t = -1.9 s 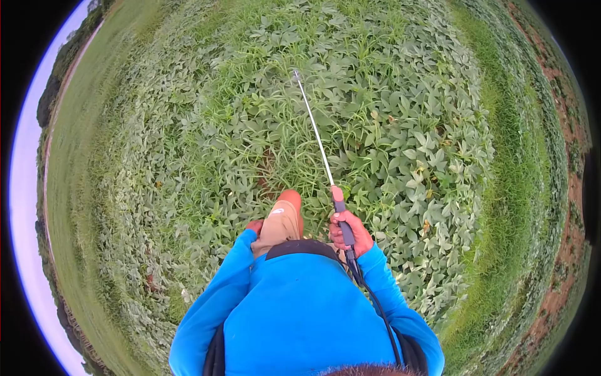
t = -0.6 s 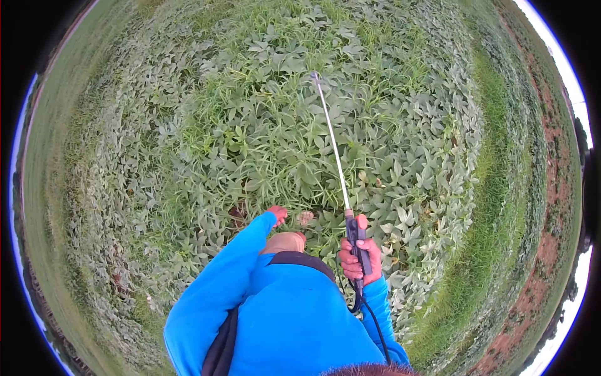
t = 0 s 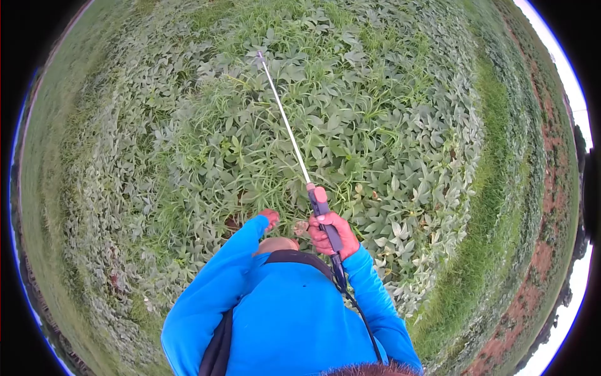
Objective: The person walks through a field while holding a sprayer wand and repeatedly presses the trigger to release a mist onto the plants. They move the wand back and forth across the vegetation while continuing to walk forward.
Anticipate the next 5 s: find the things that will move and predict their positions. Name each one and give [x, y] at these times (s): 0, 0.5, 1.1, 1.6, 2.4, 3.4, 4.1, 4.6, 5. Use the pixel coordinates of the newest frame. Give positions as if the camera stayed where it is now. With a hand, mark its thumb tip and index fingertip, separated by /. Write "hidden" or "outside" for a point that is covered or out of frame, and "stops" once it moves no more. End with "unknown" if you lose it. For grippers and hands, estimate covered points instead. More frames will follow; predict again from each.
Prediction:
metal sprayer wand with black handle: [300, 160] [371, 183] [433, 186] [382, 107] [361, 42] [464, 90] [409, 31] outside outside
left hand: [279, 216]/[278, 220] [284, 213]/[283, 217] [289, 202]/[288, 209] [292, 172]/[291, 178] [297, 118]/[296, 125] [330, 105]/[327, 110] [350, 75]/[348, 80] [343, 67]/[342, 71] [352, 58]/[350, 63]
right hand: [321, 217]/[319, 226] [378, 242]/[372, 250] [419, 230]/[412, 236] [396, 149]/[390, 158] [373, 77]/[372, 85] [459, 111]/[455, 115] [431, 51]/[429, 57] [400, 12]/[399, 17] [416, 13]/[415, 17]

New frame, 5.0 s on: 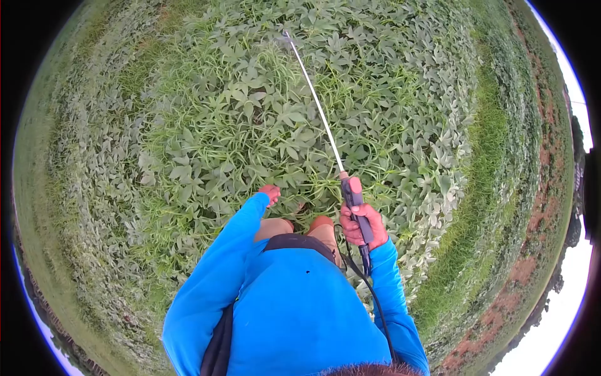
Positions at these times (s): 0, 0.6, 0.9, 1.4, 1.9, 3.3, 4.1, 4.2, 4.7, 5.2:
metal sprayer wand with black handle: [333, 146] [415, 162] [403, 118] [335, 29] [397, 49] [414, 10] outside outside outside outside
left hand: [279, 188]/[278, 194] [272, 184]/[273, 190] [279, 166]/[279, 172] [287, 117]/[287, 124] [304, 128]/[304, 134] [292, 66]/[290, 74] [313, 30]/[310, 37] [308, 37]/[306, 44] [320, 51]/[318, 56] [328, 37]/[325, 43]
right hand: [355, 208]/[351, 214] [405, 204]/[398, 212] [410, 162]/[401, 170] [369, 72]/[363, 81] [413, 84]/[407, 89] [419, 33]/[415, 38] outside outside [423, 8]/[420, 12] outside

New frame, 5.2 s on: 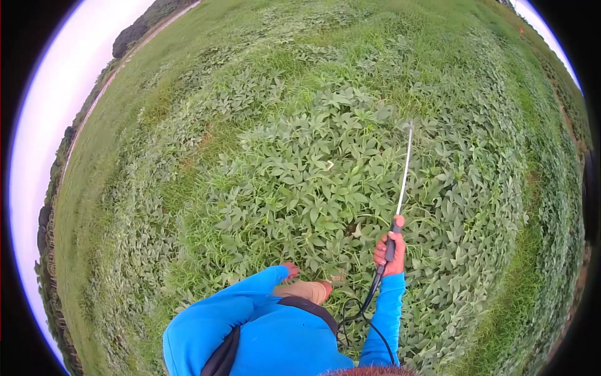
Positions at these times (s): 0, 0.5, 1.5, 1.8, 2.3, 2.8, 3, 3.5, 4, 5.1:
metal sprayer wand with black handle: [402, 196] [378, 122] [454, 119] [422, 84] [424, 71] [456, 76] [455, 69] [416, 43] [436, 53] [432, 33]
left hand: [300, 270]/[297, 275] [333, 232]/[331, 238] [352, 191]/[349, 198] [371, 146]/[369, 153] [354, 168]/[355, 170] [394, 125]/[394, 130] [404, 114]/[404, 120] [383, 125]/[383, 128] [395, 111]/[394, 115] [400, 92]/[400, 95]
right hand: [393, 233]/[387, 240] [392, 160]/[385, 169] [453, 135]/[449, 142] [434, 104]/[431, 110] [426, 88]/[426, 94] [454, 87]/[453, 92] [455, 80]/[454, 84] [429, 55]/[428, 58] [446, 63]/[445, 66] [440, 42]/[441, 46]

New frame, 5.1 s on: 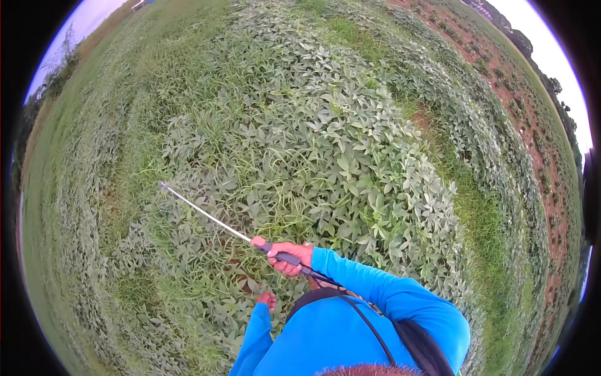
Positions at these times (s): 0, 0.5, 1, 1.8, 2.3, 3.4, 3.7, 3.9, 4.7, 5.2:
metal sprayer wand with black handle: [234, 231] [275, 168] [306, 133] [205, 129] [252, 111] [189, 97] [212, 75] [229, 65] [222, 56] [202, 47]
left hand: [270, 293]/[273, 295] [261, 241]/[264, 246] [258, 261]/[257, 262] [239, 214]/[243, 220] [247, 241]/[248, 246] [227, 171]/[230, 176] [225, 162]/[228, 166] [227, 167]/[230, 171] [219, 144]/[222, 148] [206, 126]/[208, 129]
right hand: [271, 252]/[277, 260] [287, 202]/[292, 211] [308, 165]/[311, 176] [231, 149]/[237, 156] [262, 136]/[265, 145] [211, 103]/[214, 108] [225, 83]/[227, 88] [241, 71]/[240, 76] [232, 63]/[234, 67] [212, 54]/[214, 58]

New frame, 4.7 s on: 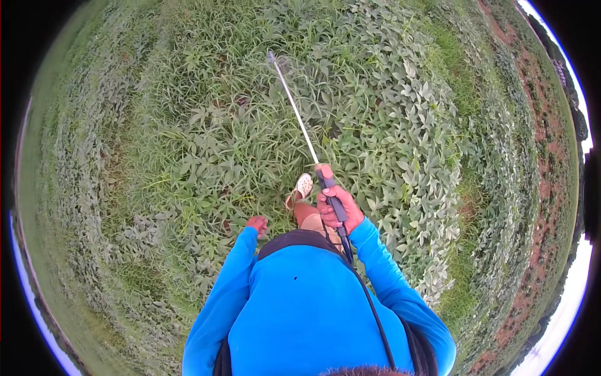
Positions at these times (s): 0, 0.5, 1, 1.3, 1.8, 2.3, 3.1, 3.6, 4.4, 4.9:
metal sprayer wand with black handle: [309, 143] [270, 91] [347, 87] [362, 48] [306, 47] [244, 35] [301, 4] outside outside outside
left hand: [263, 217]/[265, 222] [248, 189]/[251, 193] [259, 210]/[261, 214] [251, 176]/[253, 181] [234, 162]/[238, 166] [232, 157]/[234, 163] [248, 122]/[250, 129] [258, 110]/[260, 118] [254, 62]/[255, 68] [254, 62]/[255, 66]
right hand: [328, 191]/[327, 201] [290, 133]/[293, 143] [345, 127]/[343, 137] [357, 76]/[355, 85] [318, 72]/[317, 82] [270, 58]/[272, 69] [312, 24]/[311, 31] [326, 6]/[326, 12] outside outside

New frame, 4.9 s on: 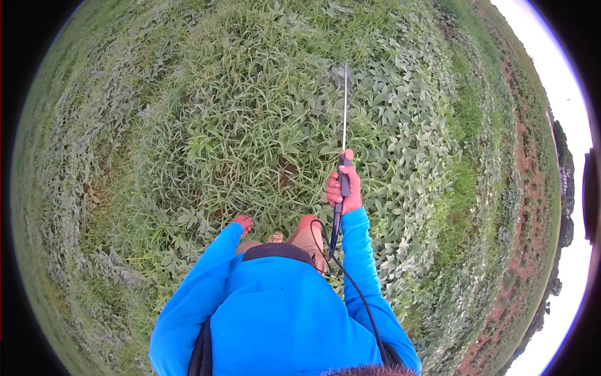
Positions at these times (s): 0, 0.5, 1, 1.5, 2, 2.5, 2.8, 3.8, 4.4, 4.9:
metal sprayer wand with black handle: [345, 134] [383, 106] [368, 71] [320, 44] [339, 25] [387, 31] [407, 34] outside outside outside
left hand: [252, 220]/[252, 223] [250, 204]/[250, 208] [266, 136]/[266, 142] [260, 167]/[261, 172] [250, 130]/[252, 135] [258, 110]/[257, 117] [252, 113]/[250, 119] [290, 61]/[289, 64] [297, 47]/[296, 50] [294, 48]/[294, 52]
right hand: [344, 167]/[339, 178] [374, 132]/[369, 141] [371, 96]/[365, 102] [338, 74]/[333, 81] [336, 44]/[333, 51] [375, 40]/[368, 44] [393, 38]/[386, 41] outside outside outside

